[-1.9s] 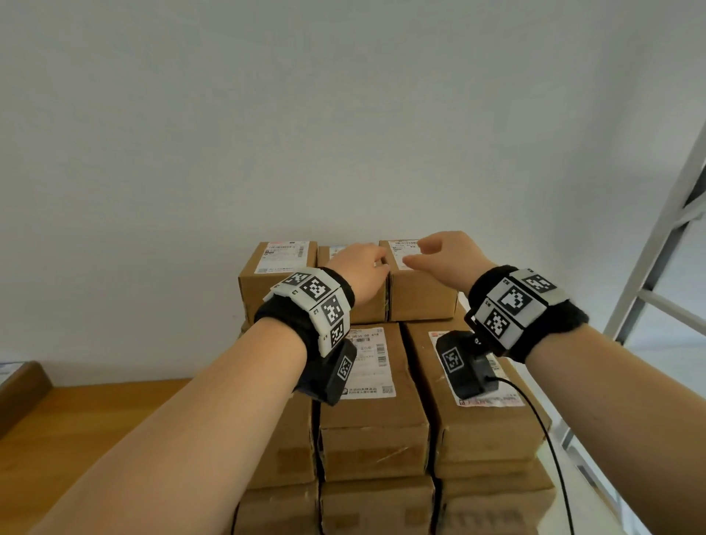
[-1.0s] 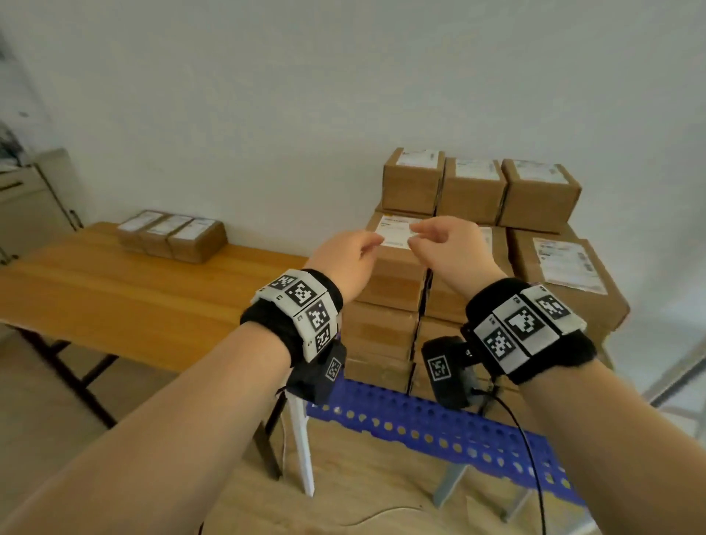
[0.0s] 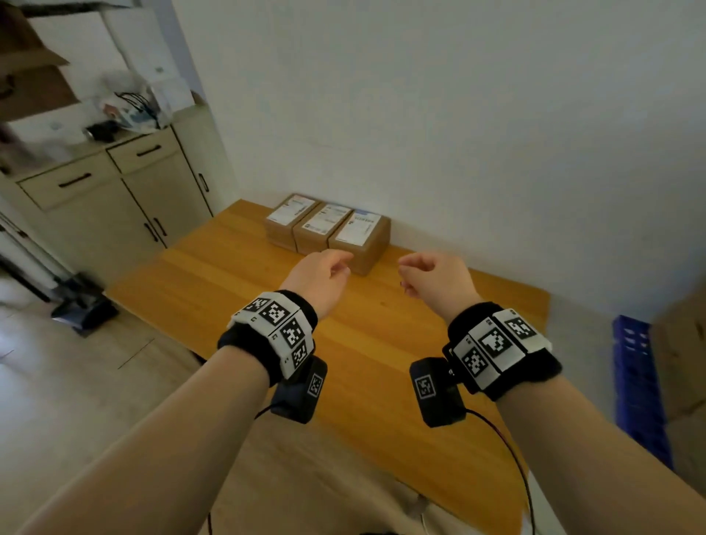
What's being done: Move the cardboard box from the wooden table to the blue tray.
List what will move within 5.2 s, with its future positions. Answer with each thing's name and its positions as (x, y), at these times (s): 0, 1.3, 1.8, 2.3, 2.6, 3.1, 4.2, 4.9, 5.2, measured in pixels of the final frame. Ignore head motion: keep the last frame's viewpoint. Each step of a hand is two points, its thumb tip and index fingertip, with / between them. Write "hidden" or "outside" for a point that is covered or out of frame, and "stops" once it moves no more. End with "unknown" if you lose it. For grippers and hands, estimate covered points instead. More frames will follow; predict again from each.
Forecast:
cardboard box with blue-marked label: (361, 239) (373, 257) (408, 271) (487, 295) (593, 344) outside outside stops
left hand: (347, 262)/(353, 248) (343, 245)/(343, 239) (376, 271)/(377, 251) (456, 335)/(449, 285) (554, 423)/(553, 347) unknown
right hand: (401, 266)/(394, 263) (354, 259)/(372, 246) (392, 283)/(414, 267) (507, 346)/(541, 320) (660, 452)/outside unknown

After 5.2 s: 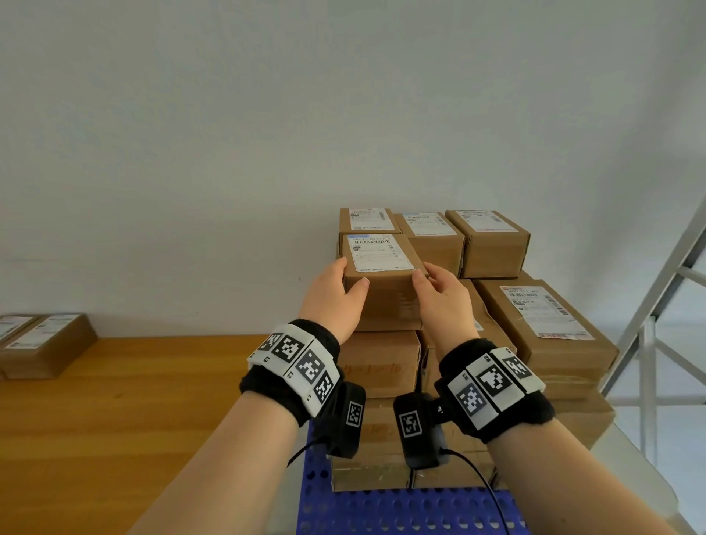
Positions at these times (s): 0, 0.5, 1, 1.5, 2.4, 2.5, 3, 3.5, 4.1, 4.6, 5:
cardboard box with black-logo label: (50, 344) (50, 344) (50, 344) (50, 344) (50, 344) (50, 344) (50, 344) (50, 344) (50, 344) (51, 340) (65, 344)
left hand: (365, 272)/(353, 249) (365, 272)/(355, 252) (363, 272)/(351, 250) (362, 271)/(354, 251) (332, 299)/(307, 272) (307, 317)/(286, 290) (69, 370)/(58, 342) outside outside outside outside/(8, 325)
right hand: (417, 268)/(425, 258) (416, 268)/(423, 257) (415, 267)/(422, 258) (416, 267)/(424, 258) (395, 291)/(392, 288) (370, 310)/(366, 307) (153, 358)/(142, 361) outside (25, 314)/(16, 314) (31, 330)/(62, 332) (37, 344)/(67, 349)

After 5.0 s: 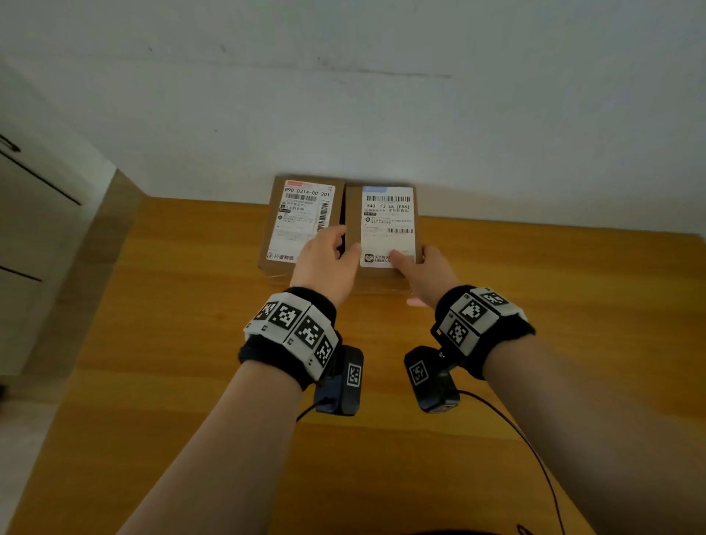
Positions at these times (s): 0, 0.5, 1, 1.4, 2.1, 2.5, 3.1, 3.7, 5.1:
cardboard box with black-logo label: (384, 234) (452, 256) outside outside hidden hidden hidden hidden outside
left hand: (356, 239)/(342, 219) (452, 284)/(435, 270) outside unknown
right hand: (389, 252)/(408, 251) (476, 282)/(479, 271) outside unknown

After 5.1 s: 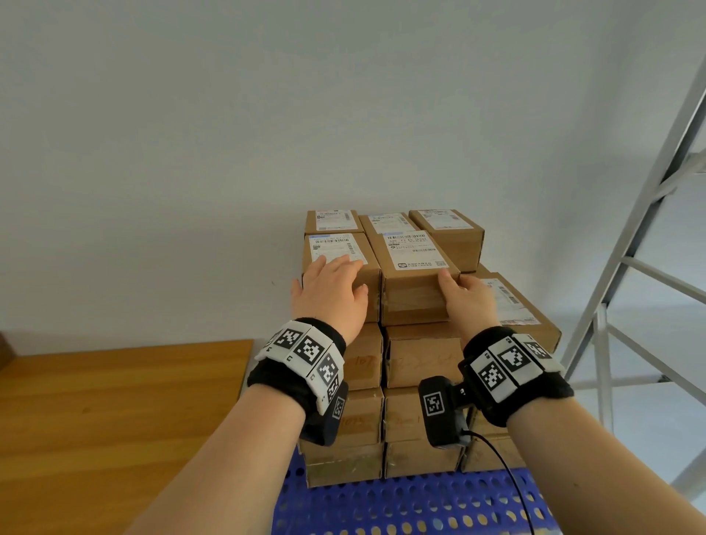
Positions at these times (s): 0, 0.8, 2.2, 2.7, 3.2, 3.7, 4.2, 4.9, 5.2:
cardboard box with red-marked label: (4, 351) (4, 351) (4, 351) (4, 351) (4, 351) outside (15, 375) (109, 329) (130, 311)
left hand: (362, 279)/(359, 253) (361, 276)/(359, 251) outside outside outside outside outside (18, 334)/(23, 313) (22, 334)/(27, 304)
right hand: (441, 265)/(441, 275) (439, 262)/(463, 258) outside outside outside outside outside (59, 326)/(107, 312) (64, 321)/(101, 312)

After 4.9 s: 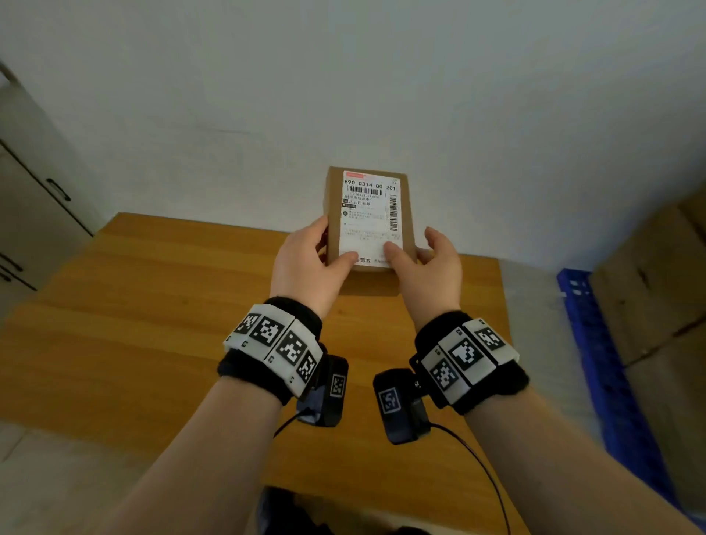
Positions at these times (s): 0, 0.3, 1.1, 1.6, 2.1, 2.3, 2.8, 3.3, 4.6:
cardboard box with red-marked label: (368, 228) (470, 243) hidden hidden hidden hidden outside outside hidden
left hand: (354, 248)/(348, 216) (454, 288)/(445, 231) unknown
right hand: (388, 241)/(425, 224) (490, 267)/(499, 247) unknown

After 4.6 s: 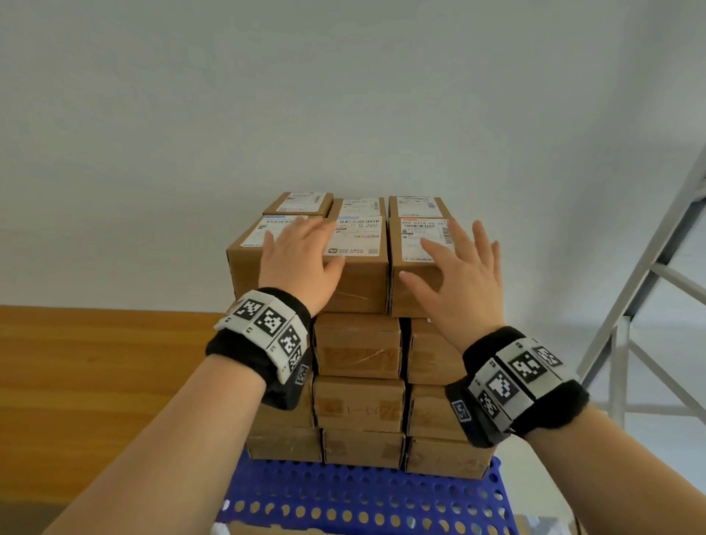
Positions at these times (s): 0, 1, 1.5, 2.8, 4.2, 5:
left hand: (345, 249)/(337, 213) (301, 270)/(292, 223) (277, 305)/(220, 291) (277, 364)/(238, 347) (284, 434)/(252, 419) (274, 417)/(229, 399)
right hand: (405, 264)/(423, 230) (392, 271)/(421, 232) (439, 305)/(491, 288) (446, 378)/(511, 362) (445, 455)/(477, 442) (442, 439)/(488, 420)

